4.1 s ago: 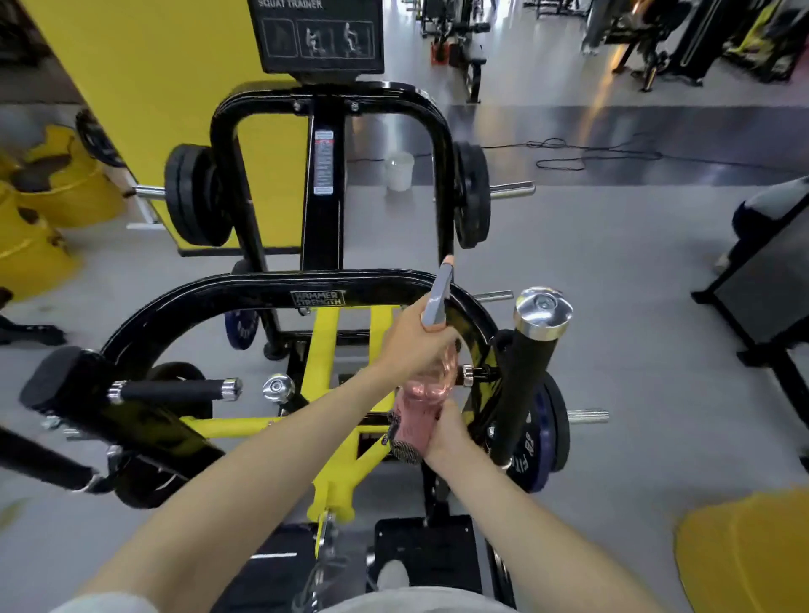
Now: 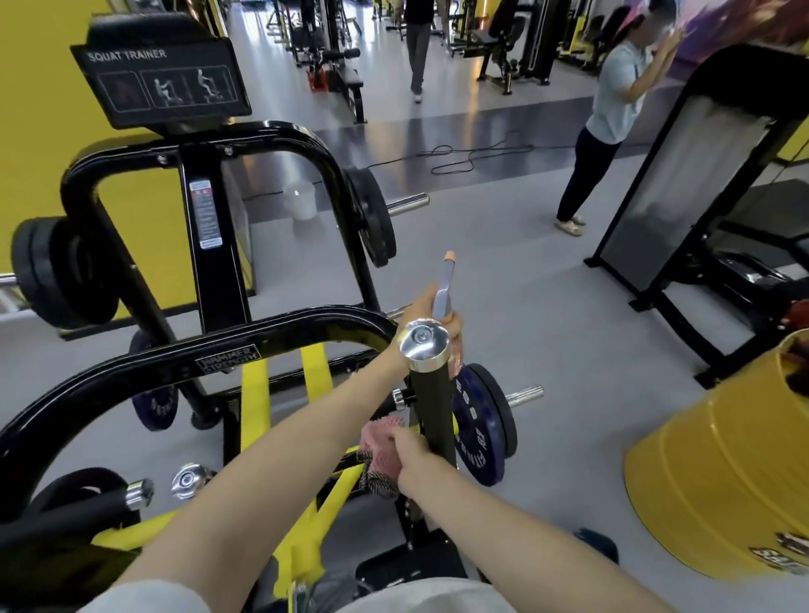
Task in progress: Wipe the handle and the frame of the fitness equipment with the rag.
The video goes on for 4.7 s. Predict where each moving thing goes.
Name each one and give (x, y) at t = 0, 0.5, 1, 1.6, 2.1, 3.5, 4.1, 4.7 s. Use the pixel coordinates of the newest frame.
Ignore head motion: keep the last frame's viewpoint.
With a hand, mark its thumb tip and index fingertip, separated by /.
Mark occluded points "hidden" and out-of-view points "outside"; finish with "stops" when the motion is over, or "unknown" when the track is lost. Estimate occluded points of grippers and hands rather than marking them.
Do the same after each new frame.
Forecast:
pink rag: hidden (378, 464) (377, 475) (240, 505) (212, 463) (201, 477) (187, 456) (191, 503)

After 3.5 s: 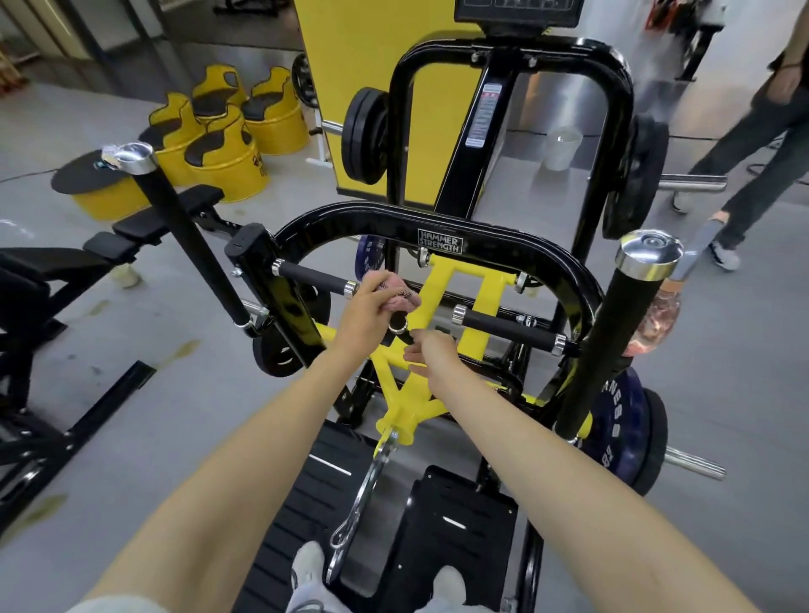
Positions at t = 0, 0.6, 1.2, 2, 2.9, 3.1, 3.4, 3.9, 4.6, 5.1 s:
pink rag: (397, 294) (394, 279) (378, 314) (375, 302) (381, 332) (379, 361) (391, 336) (383, 322) (376, 361) (400, 363)
left hand: (392, 303)/(405, 296) (389, 272)/(399, 286) (398, 300)/(404, 303) (382, 280)/(394, 286) (375, 310)/(386, 308) (372, 334)/(378, 347) (382, 335)/(370, 323) (378, 319)/(381, 296) (380, 350)/(375, 348) (383, 330)/(394, 344)
right hand: (415, 335)/(409, 337) (389, 279)/(409, 281) (399, 279)/(433, 277) (394, 277)/(429, 273) (397, 278)/(429, 274) (397, 277)/(424, 268) (400, 281)/(421, 270) (397, 280)/(420, 270) (412, 292)/(426, 296) (400, 344)/(408, 344)

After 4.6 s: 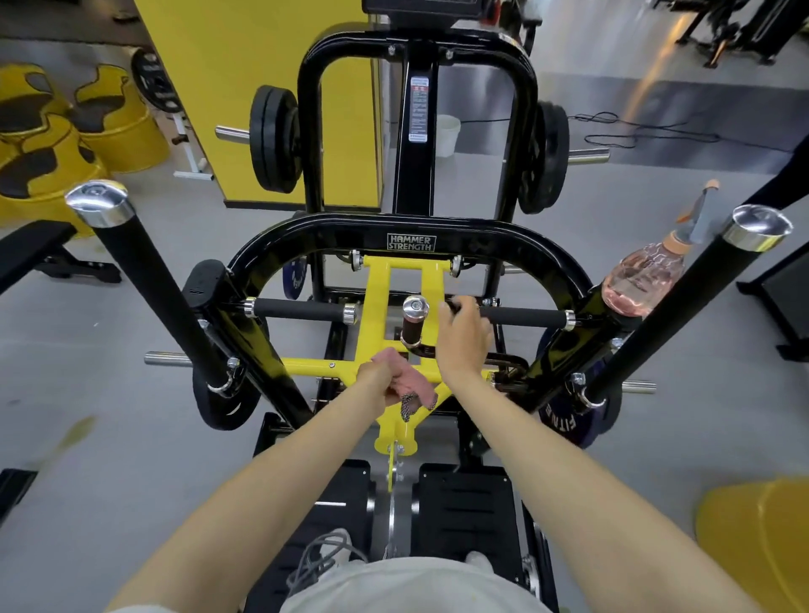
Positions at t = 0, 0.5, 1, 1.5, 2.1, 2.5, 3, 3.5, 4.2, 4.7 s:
pink rag: (408, 382) (435, 377) (428, 323) (425, 353) (419, 345) (429, 325) (423, 345) (405, 347) (421, 297) (411, 377)
left hand: (410, 369)/(403, 369) (420, 348)/(432, 359) (414, 280)/(408, 280) (424, 274)/(421, 279) (427, 273)/(424, 283) (423, 280)/(418, 273) (376, 299)/(375, 307) (385, 320)/(397, 339) (431, 315)/(438, 312) (409, 373)/(411, 360)
right hand: (443, 301)/(451, 302) (431, 358)/(435, 355) (433, 318)/(425, 311) (433, 342)/(423, 349) (433, 331)/(418, 326) (436, 307)/(419, 293) (412, 322)/(399, 328) (400, 347)/(406, 338) (434, 343)/(426, 342) (425, 391)/(410, 374)

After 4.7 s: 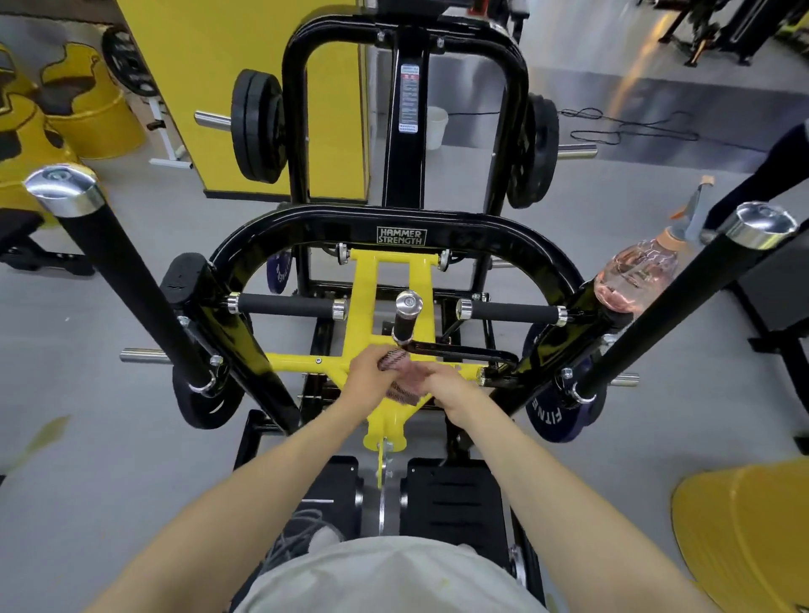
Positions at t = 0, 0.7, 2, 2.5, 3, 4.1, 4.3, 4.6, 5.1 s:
pink rag: (403, 375) (387, 343) (431, 332) (464, 343) (530, 371) (424, 326) (401, 317) (407, 336) (464, 354)
left hand: (401, 371)/(403, 358) (384, 333)/(380, 330) (427, 371)/(429, 353) (446, 365)/(451, 327) (531, 360)/(520, 349) (415, 346)/(403, 343) (401, 346)/(393, 334) (405, 354)/(401, 347) (498, 355)/(497, 355)
right hand: (417, 389)/(402, 372) (418, 353)/(418, 346) (508, 371)/(514, 346) (518, 376)/(526, 351) (525, 381)/(530, 363) (514, 373)/(510, 343) (509, 375)/(507, 346) (511, 371)/(508, 345) (522, 369)/(514, 345)

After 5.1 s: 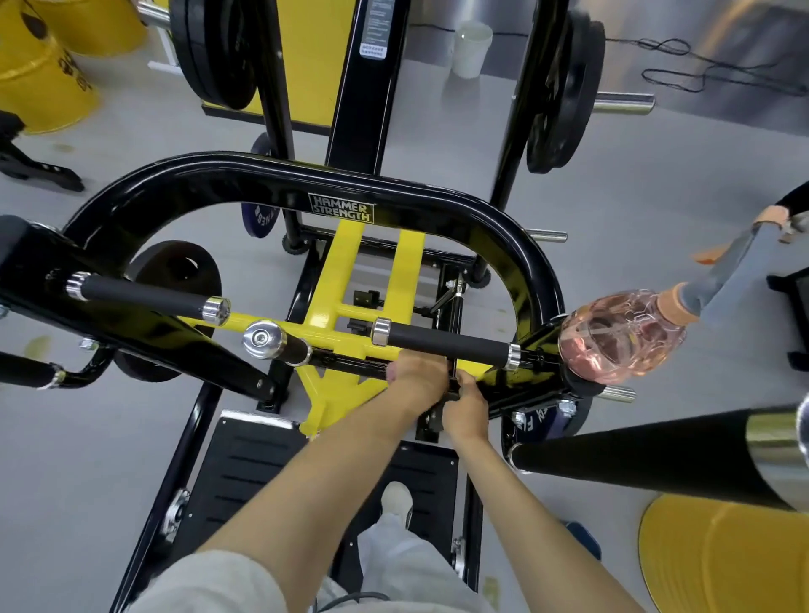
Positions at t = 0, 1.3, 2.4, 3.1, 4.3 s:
pink rag: (394, 372) (444, 391) (297, 364) (285, 386) (373, 380)
left hand: (435, 381)/(437, 378) (442, 386)/(451, 379) (290, 335)/(300, 323) (275, 361)/(278, 355) (359, 372)/(367, 366)
right hand: (459, 406)/(460, 369) (442, 400)/(449, 375) (431, 402)/(448, 372) (427, 399)/(442, 372) (455, 407)/(460, 364)

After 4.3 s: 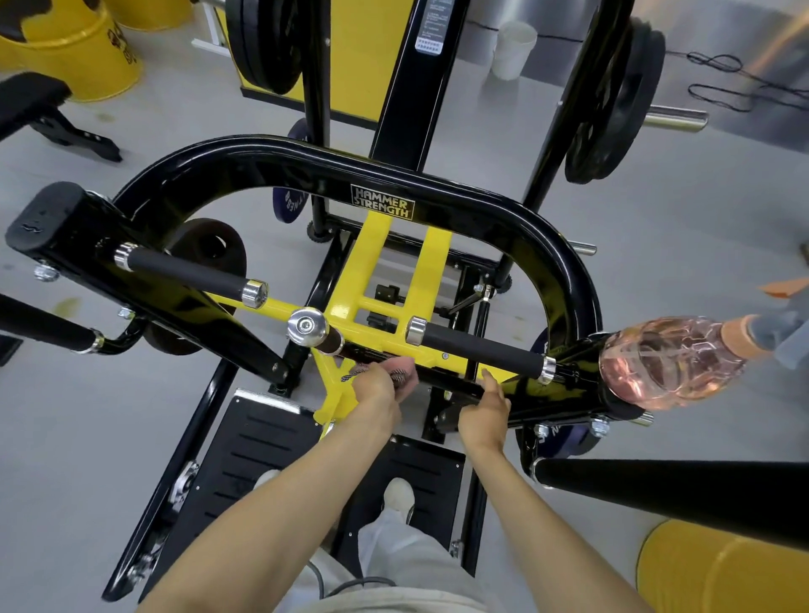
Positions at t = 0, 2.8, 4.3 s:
pink rag: (398, 377) (453, 425) (481, 394)
left hand: (386, 368)/(393, 362) (465, 426)/(462, 416) (462, 386)/(459, 380)
right hand: (478, 413)/(487, 370) (468, 433)/(459, 426) (484, 405)/(485, 389)

